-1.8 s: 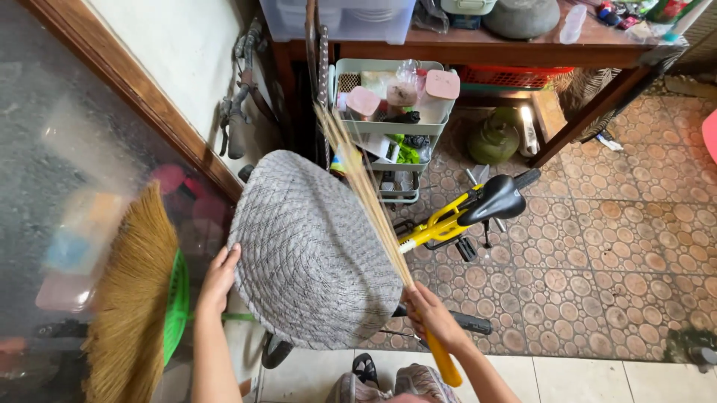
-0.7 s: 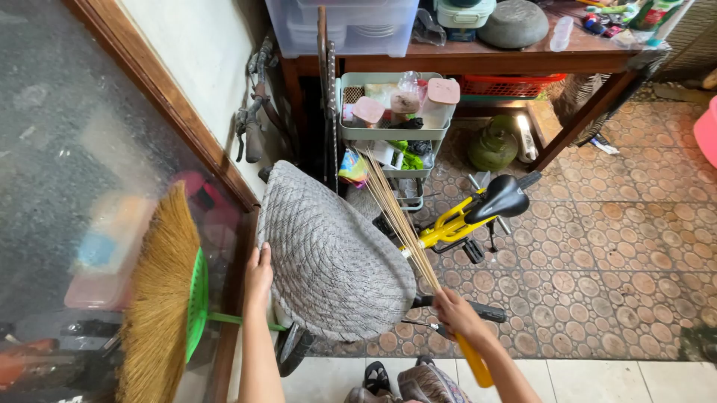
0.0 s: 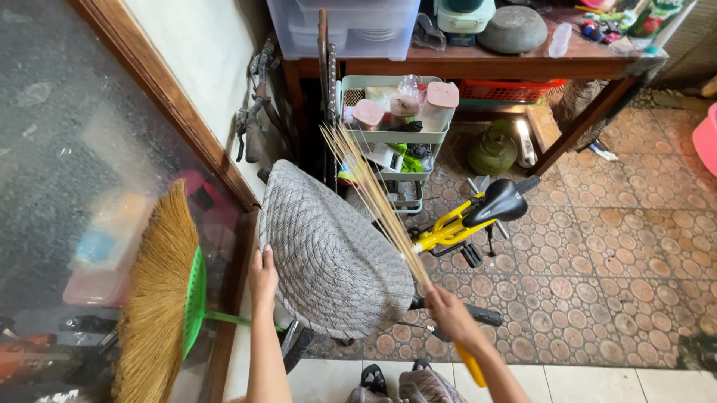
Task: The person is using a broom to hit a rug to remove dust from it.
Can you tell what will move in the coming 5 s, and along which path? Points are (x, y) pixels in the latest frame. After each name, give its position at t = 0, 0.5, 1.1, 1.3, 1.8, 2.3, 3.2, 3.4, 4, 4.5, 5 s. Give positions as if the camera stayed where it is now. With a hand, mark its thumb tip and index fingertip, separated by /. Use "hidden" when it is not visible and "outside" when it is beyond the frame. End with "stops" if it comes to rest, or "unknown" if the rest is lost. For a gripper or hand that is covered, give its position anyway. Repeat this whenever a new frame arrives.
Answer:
gray oval braided rug: (327, 257) (326, 258) (327, 262) (329, 257) (329, 256) (331, 257) (323, 255) (320, 263) (330, 275) (340, 275) (327, 258)
stick broom with yellow handle: (408, 253) (416, 260) (416, 258) (391, 242) (412, 246) (433, 253) (375, 255) (372, 258) (375, 274) (391, 278) (381, 263)
left hand: (269, 245)/(266, 246) (270, 247)/(268, 247) (272, 251)/(268, 250) (274, 253)/(272, 252) (277, 252)/(275, 252) (279, 252)/(278, 249) (234, 283)/(227, 284) (249, 298)/(224, 293) (313, 241)/(293, 233) (284, 220)/(270, 217) (252, 272)/(245, 271)
right hand: (431, 292)/(430, 310) (436, 283)/(438, 297) (435, 282)/(436, 294) (418, 273)/(413, 278) (435, 282)/(435, 300) (454, 285)/(454, 300) (408, 286)/(404, 291) (400, 290)/(404, 303) (399, 301)/(399, 309) (416, 300)/(417, 305) (420, 297)/(420, 303)

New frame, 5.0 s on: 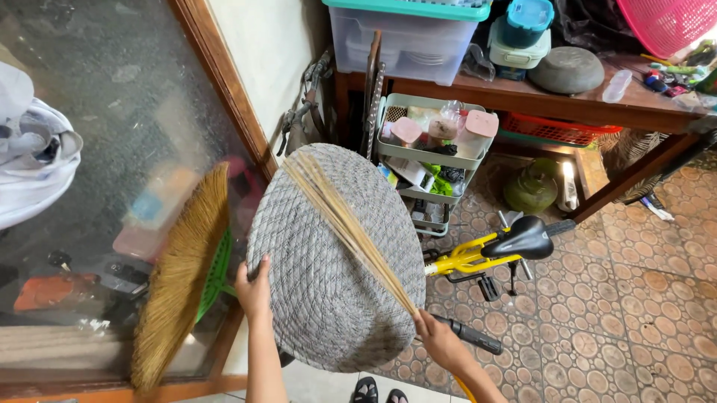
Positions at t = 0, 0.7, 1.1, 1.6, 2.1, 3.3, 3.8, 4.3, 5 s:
gray oval braided rug: (336, 260) (351, 248) (346, 256) (342, 251) (344, 252) (345, 253) (344, 258) stops
stick broom with yellow handle: (387, 275) (469, 278) (383, 270) (391, 243) (422, 270) (430, 264) (435, 302) (407, 284) (407, 282)
left hand: (266, 257)/(260, 255) (325, 234)/(305, 211) (322, 240)/(307, 216) stops
right hand: (418, 317)/(418, 323) (477, 321)/(473, 342) (404, 306)/(402, 315) (402, 294)/(396, 307) (419, 312)/(411, 327) (421, 311)/(410, 325) (436, 321)/(429, 337) (417, 320)/(415, 328) (415, 317)/(415, 324)

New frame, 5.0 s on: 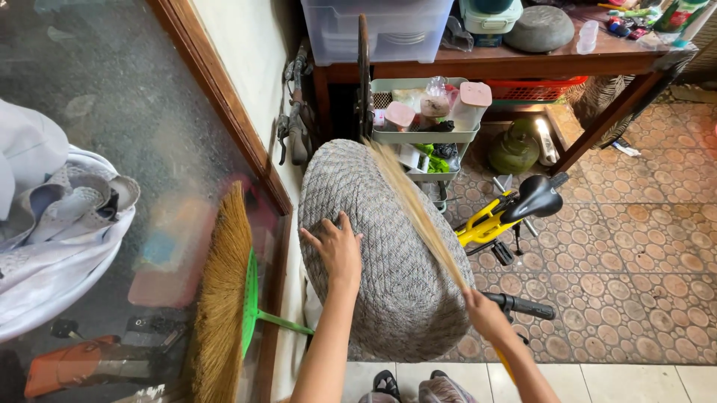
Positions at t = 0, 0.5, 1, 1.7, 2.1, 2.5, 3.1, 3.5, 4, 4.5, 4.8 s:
stick broom with yellow handle: (446, 257) (408, 250) (432, 233) (420, 237) (482, 274) (412, 263) (430, 239) (496, 273) (431, 265) (441, 233) (445, 267)
right hand: (465, 289)/(463, 296) (435, 287)/(438, 298) (455, 281)/(451, 297) (447, 288)/(442, 303) (483, 293)/(480, 312) (440, 297)/(441, 305) (454, 289)/(450, 300) (496, 291)/(495, 307) (451, 296)/(451, 303) (454, 293)/(447, 305) (461, 301)/(457, 306)

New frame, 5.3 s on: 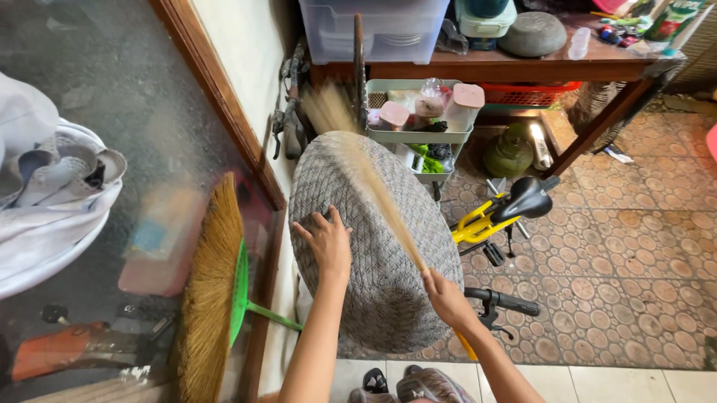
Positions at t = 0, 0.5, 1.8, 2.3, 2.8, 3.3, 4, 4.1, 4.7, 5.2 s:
gray oval braided rug: (374, 242) (374, 240) (372, 244) (365, 252) (335, 260) (341, 257) (331, 256) (323, 258) (324, 257) (334, 252)
stick broom with yellow handle: (403, 235) (456, 233) (412, 246) (406, 256) (416, 235) (385, 255) (374, 249) (357, 275) (385, 247) (384, 248)
left hand: (348, 228)/(330, 205) (344, 227)/(324, 205) (332, 229)/(316, 212) (342, 309)/(323, 309) (268, 298)/(254, 288) (269, 291)/(249, 294) (266, 316)/(268, 306) (249, 308)/(244, 296) (243, 306)/(240, 296) (268, 311)/(262, 303)
right hand: (431, 272)/(430, 284) (465, 256)/(462, 274) (440, 275)/(444, 286) (433, 287)/(434, 295) (439, 283)/(439, 299) (405, 291)/(408, 298) (401, 300)/(394, 307) (395, 311)/(397, 310) (414, 284)/(415, 299) (428, 271)/(435, 285)

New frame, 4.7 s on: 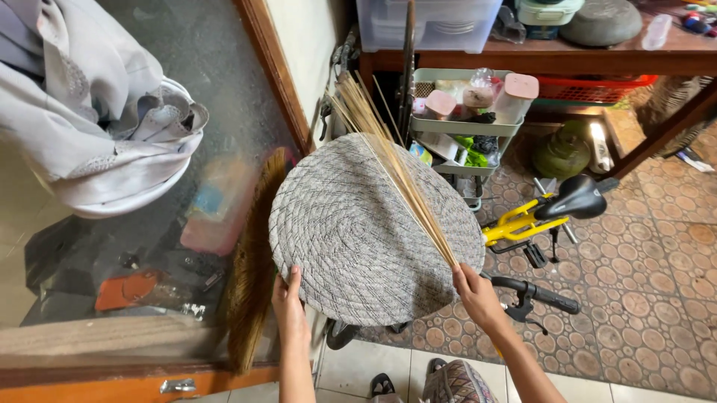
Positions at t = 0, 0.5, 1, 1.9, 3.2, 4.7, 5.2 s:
gray oval braided rug: (372, 233) (382, 229) (383, 225) (383, 235) (389, 249) (374, 259) (374, 262)
stick broom with yellow handle: (432, 229) (430, 231) (478, 203) (478, 227) (455, 308) (459, 298) (425, 278)
left hand: (296, 267)/(293, 261) (319, 275)/(312, 269) (332, 272)/(318, 271) (330, 267)/(323, 259) (339, 283)/(343, 283) (307, 272)/(311, 276) (309, 276)/(311, 292)
right hand: (459, 268)/(458, 283) (474, 258)/(480, 273) (510, 239)/(513, 259) (504, 277)/(501, 296) (494, 359)/(490, 367) (472, 347)/(463, 358) (447, 324)/(439, 341)

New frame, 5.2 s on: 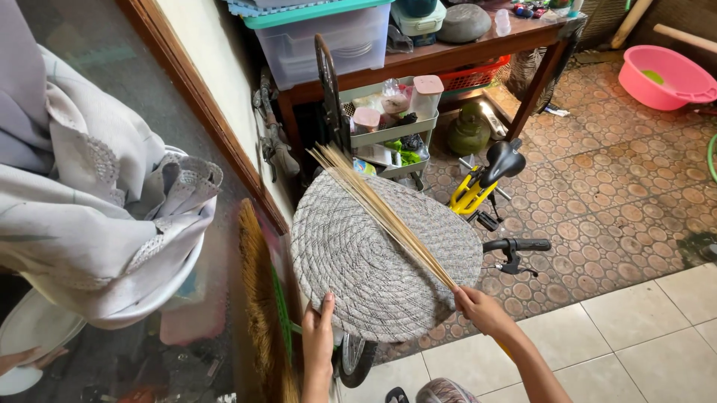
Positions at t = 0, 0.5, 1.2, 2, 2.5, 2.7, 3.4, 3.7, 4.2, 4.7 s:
stick broom with yellow handle: (426, 257) (465, 243) (448, 263) (474, 259) (449, 259) (477, 256) (490, 253) (479, 248) (516, 272) (473, 299)
left hand: (330, 295)/(335, 311) (328, 297)/(325, 293) (334, 302)/(328, 302) (333, 313)/(328, 312) (334, 316)/(324, 317) (332, 318)/(325, 317) (327, 319)/(323, 319) (322, 313)/(319, 311) (324, 307)/(319, 302) (326, 311)/(331, 323)
right hand: (461, 287)/(460, 306) (492, 278)/(488, 297) (489, 288)/(489, 302) (506, 284)/(509, 301) (497, 288)/(494, 302) (510, 286)/(510, 299) (521, 283)/(519, 296) (512, 281)/(508, 298) (532, 301)/(531, 324) (500, 346)/(498, 368)

